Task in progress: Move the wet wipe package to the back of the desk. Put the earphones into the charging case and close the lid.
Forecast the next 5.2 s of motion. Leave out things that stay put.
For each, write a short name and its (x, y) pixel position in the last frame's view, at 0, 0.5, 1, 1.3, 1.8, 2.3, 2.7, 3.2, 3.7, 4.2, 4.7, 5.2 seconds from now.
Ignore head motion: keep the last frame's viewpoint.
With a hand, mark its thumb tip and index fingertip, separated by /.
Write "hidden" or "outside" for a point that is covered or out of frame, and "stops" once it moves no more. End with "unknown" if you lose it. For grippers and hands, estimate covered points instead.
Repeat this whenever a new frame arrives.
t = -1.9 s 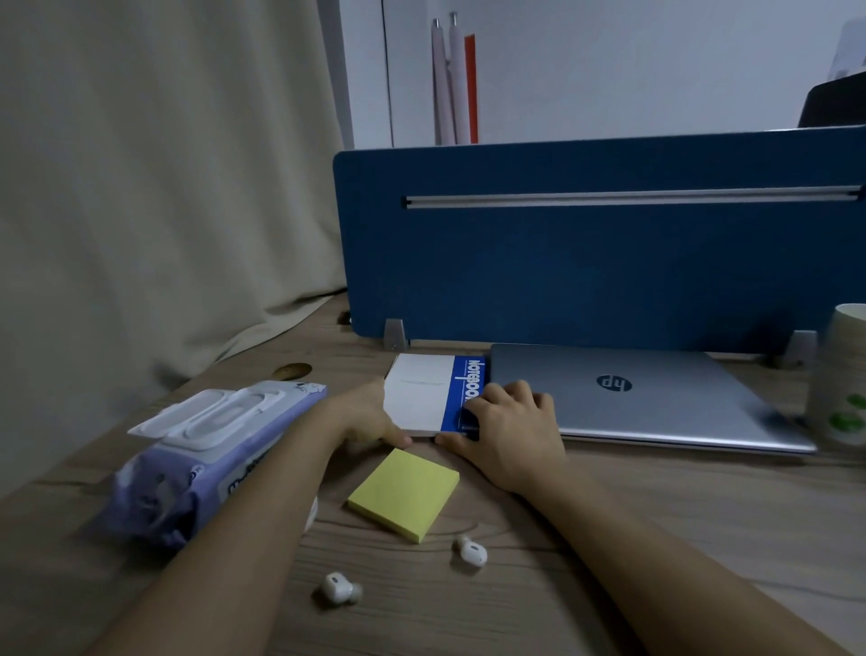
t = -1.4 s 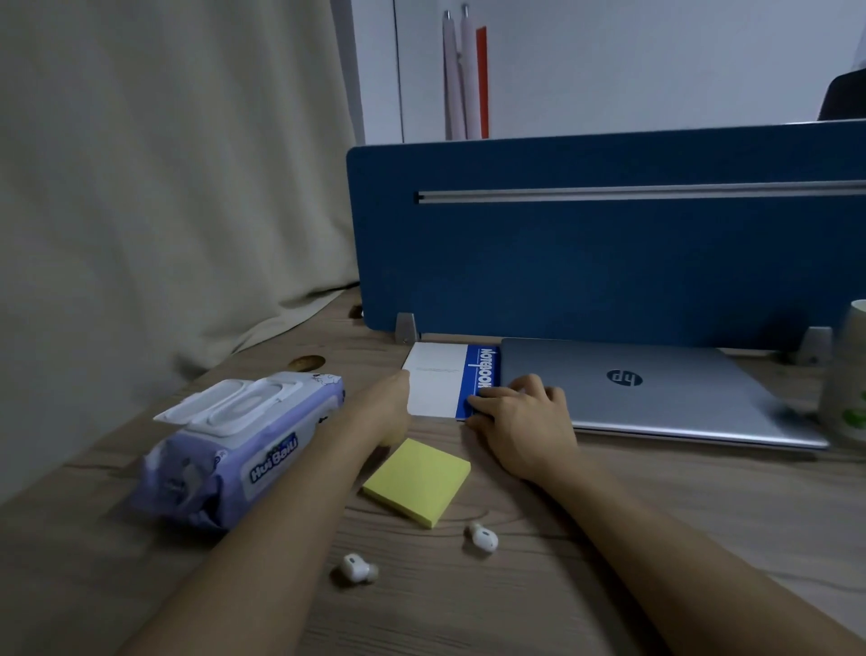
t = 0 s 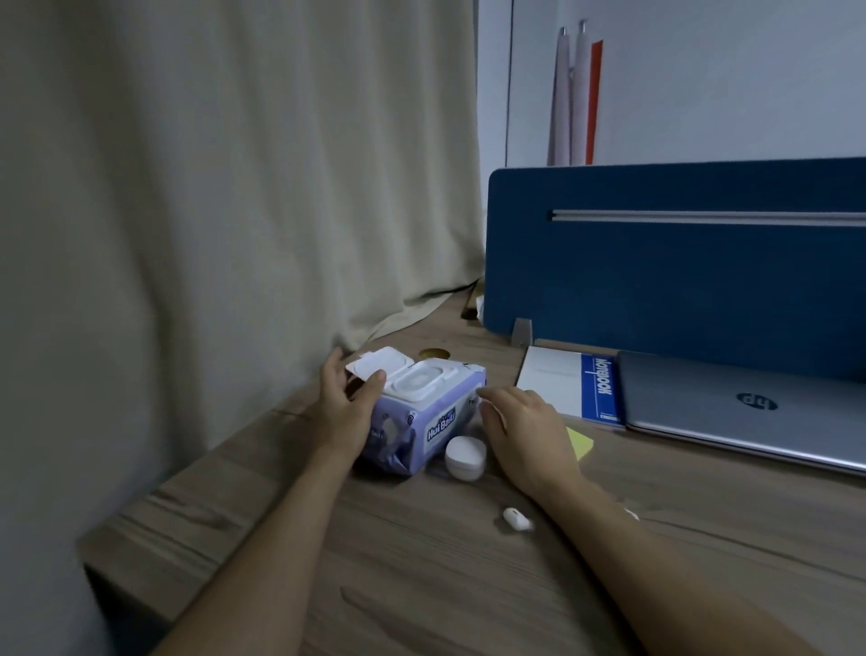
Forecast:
purple wet wipe package: (419, 410) (434, 411) (436, 411) (433, 410) (447, 396) (498, 355) (503, 348) (509, 355) stops
white earphone charging case: (465, 457) (465, 457) (465, 457) (465, 457) (465, 457) (465, 457) (465, 457) (465, 457) (502, 450) (543, 476) (552, 480) (562, 470)
left hand: (379, 375)/(346, 357) (437, 392)/(440, 363) (445, 404)/(439, 371) (434, 434)/(416, 379) (431, 432)/(426, 377) (493, 380)/(484, 335) (484, 374)/(483, 334) (455, 429)/(462, 422) (474, 463)/(495, 435) (545, 490)/(531, 441) (533, 500)/(544, 461) (563, 469)/(555, 445)
right hand: (489, 405)/(479, 401) (490, 408)/(477, 388) (499, 412)/(484, 391) (544, 429)/(527, 409) (643, 439)/(627, 440) (631, 402)/(618, 405) (630, 402)/(617, 400) (648, 439)/(632, 435) (654, 471)/(639, 450) (635, 460)/(613, 445) (587, 486)/(566, 465) (587, 477)/(570, 469)

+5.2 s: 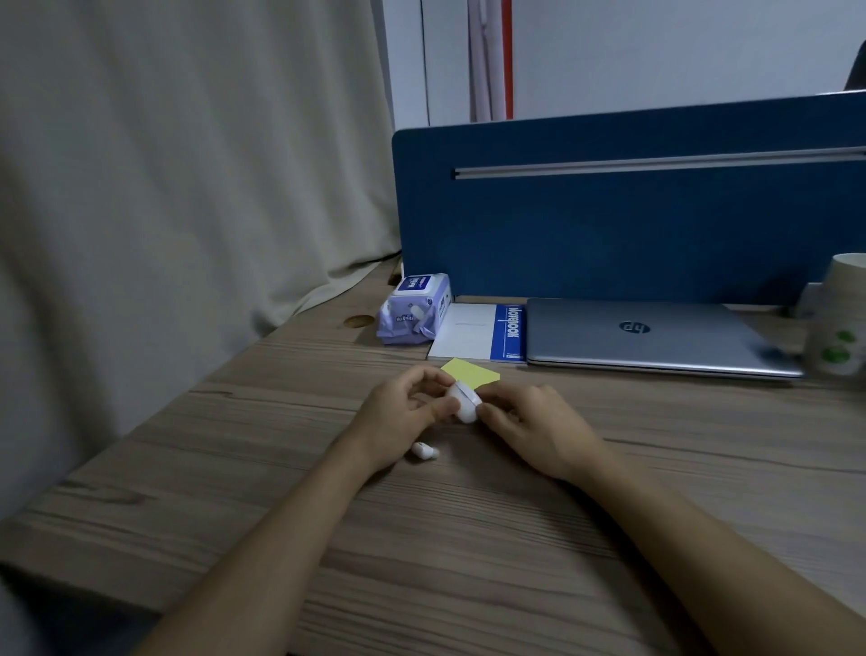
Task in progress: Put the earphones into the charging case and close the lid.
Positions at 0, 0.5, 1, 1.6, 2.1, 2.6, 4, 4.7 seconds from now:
white earphone charging case: (463, 403) (471, 402) (476, 401) (480, 413) stops
white earbud: (523, 433) (523, 433) (523, 433) (523, 433) (523, 433) (533, 435) (478, 411) hidden
left hand: (459, 400)/(455, 382) (473, 425)/(473, 384) (474, 426)/(464, 380) (461, 422)/(468, 416) (451, 423)/(458, 407) (423, 410)/(428, 405) (403, 395)/(417, 390) (394, 396)/(408, 388)
right hand: (482, 404)/(470, 402) (483, 399)/(484, 418) (516, 392)/(497, 389) (512, 392)/(484, 371) (547, 400)/(537, 385) (523, 441)/(541, 434) (491, 409)/(474, 406) (447, 431)/(432, 413)

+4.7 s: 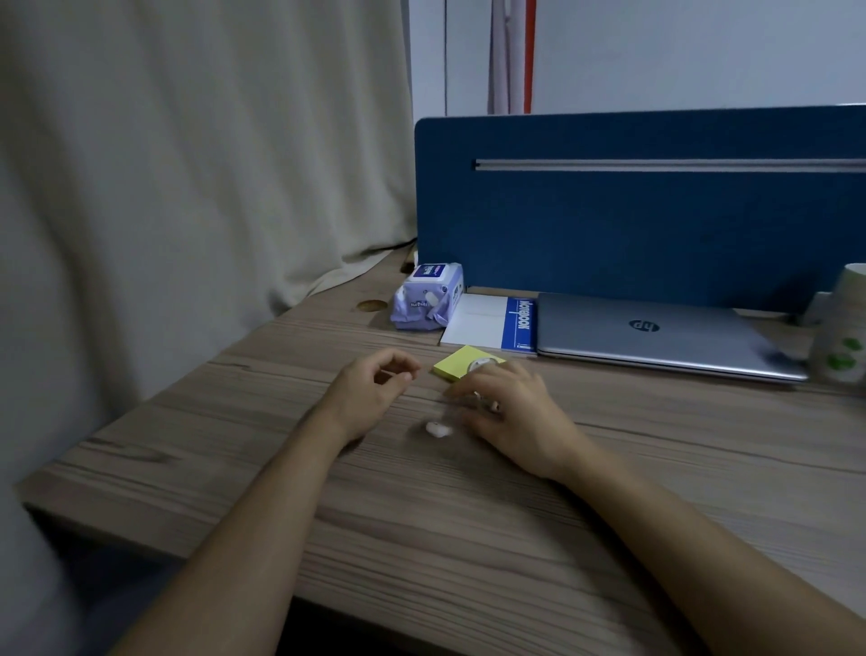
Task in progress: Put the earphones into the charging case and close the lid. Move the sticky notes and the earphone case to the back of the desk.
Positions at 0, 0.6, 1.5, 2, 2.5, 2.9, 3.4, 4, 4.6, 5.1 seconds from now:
white earbud: (438, 429) (433, 430) (505, 387) (504, 397) (510, 397) (502, 404) hidden hidden hidden hidden
yellow sticky note pad: (467, 364) (467, 364) (467, 364) (467, 364) (467, 364) (467, 364) (467, 364) (472, 364) (492, 325) (495, 317)
left hand: (408, 376)/(422, 368) (384, 383)/(397, 376) (400, 394)/(413, 388) (399, 392)/(413, 386) (400, 393)/(413, 388) (457, 396)/(461, 374) (462, 398)/(469, 379) (462, 379)/(452, 340) (469, 335)/(475, 308) (475, 324)/(479, 302)
right hand: (460, 410)/(445, 393) (433, 429)/(405, 422) (504, 384)/(492, 371) (525, 372)/(507, 368) (507, 369)/(498, 342) (478, 424)/(486, 365) (512, 416)/(497, 379) (489, 378)/(493, 341) (503, 335)/(517, 316) (515, 319)/(519, 320)

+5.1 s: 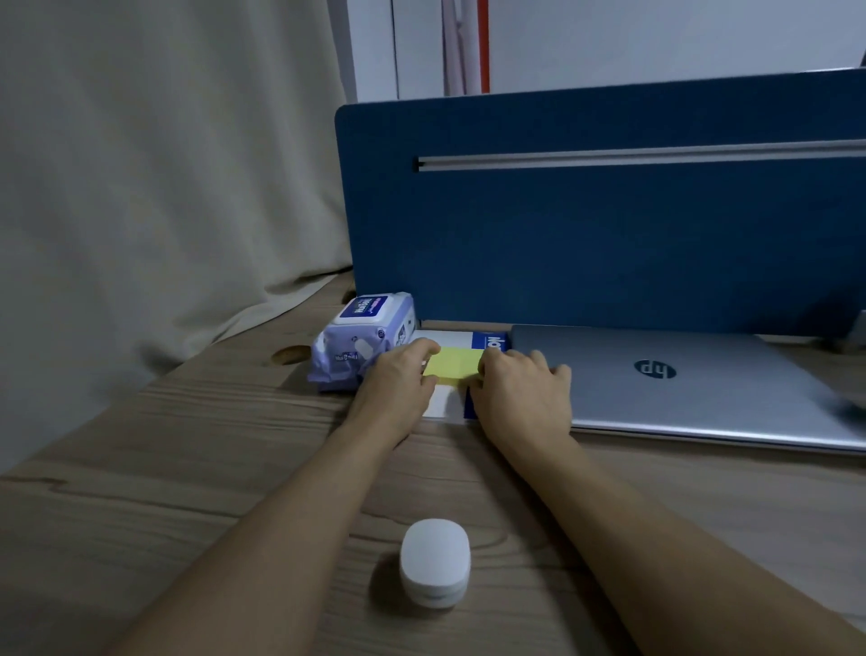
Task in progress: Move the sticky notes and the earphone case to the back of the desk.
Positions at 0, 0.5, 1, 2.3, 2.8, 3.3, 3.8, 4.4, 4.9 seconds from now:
white earphone charging case: (434, 561) (434, 561) (443, 565) (449, 379) stops
stack of paper cups: outside outside outside outside outside outside outside (859, 324) (845, 320)
left hand: (430, 377)/(433, 347) (411, 413)/(424, 388) (396, 579)/(401, 553) (440, 393)/(436, 364) (518, 454)/(532, 406) (625, 455)/(608, 390) (663, 423)/(636, 370) stops
right hand: (483, 370)/(489, 371) (489, 407)/(477, 389) (490, 597)/(479, 552) (455, 382)/(478, 372) (748, 421)/(766, 396) outside outside (849, 371)/outside (836, 364)/(847, 375)

